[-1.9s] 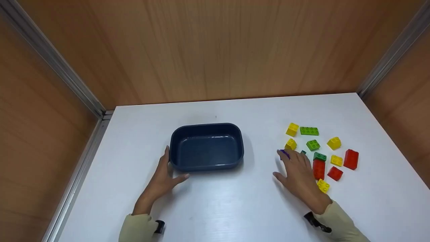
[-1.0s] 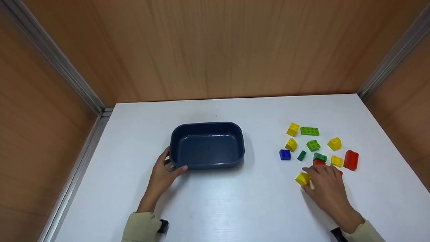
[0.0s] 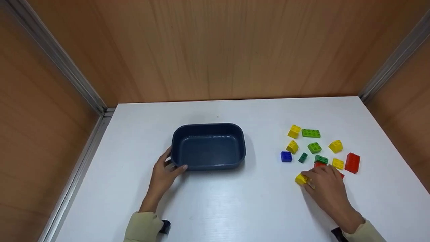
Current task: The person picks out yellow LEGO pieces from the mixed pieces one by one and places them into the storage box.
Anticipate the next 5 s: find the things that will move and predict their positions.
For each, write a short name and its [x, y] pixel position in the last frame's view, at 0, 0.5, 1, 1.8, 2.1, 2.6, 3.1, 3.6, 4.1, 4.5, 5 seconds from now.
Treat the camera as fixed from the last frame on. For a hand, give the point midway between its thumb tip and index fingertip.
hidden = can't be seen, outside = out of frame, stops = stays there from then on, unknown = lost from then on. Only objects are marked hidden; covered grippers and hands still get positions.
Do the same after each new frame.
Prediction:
small yellow LEGO brick: [301, 179] [289, 169] [273, 162] [256, 157] [250, 155] [244, 151] [239, 147] [233, 144] [225, 142] [220, 140] [213, 138]
right hand: [300, 182] [288, 171] [272, 164] [253, 159] [247, 156] [241, 152] [235, 147] [231, 145] [222, 144] [216, 141] [210, 139]

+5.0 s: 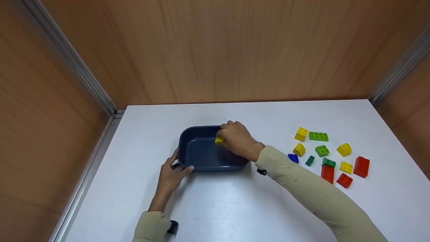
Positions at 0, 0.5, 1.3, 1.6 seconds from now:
small yellow LEGO brick: [219, 140] [213, 138] [206, 141] [204, 141]
right hand: [216, 141] [210, 138] [202, 140] [201, 140]

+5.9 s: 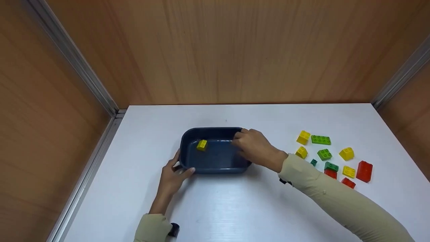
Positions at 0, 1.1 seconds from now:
right hand: [233, 148] [269, 148]

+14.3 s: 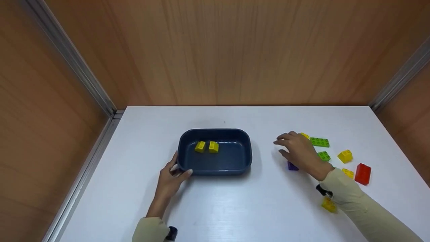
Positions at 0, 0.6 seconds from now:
right hand: [274, 147] [295, 143]

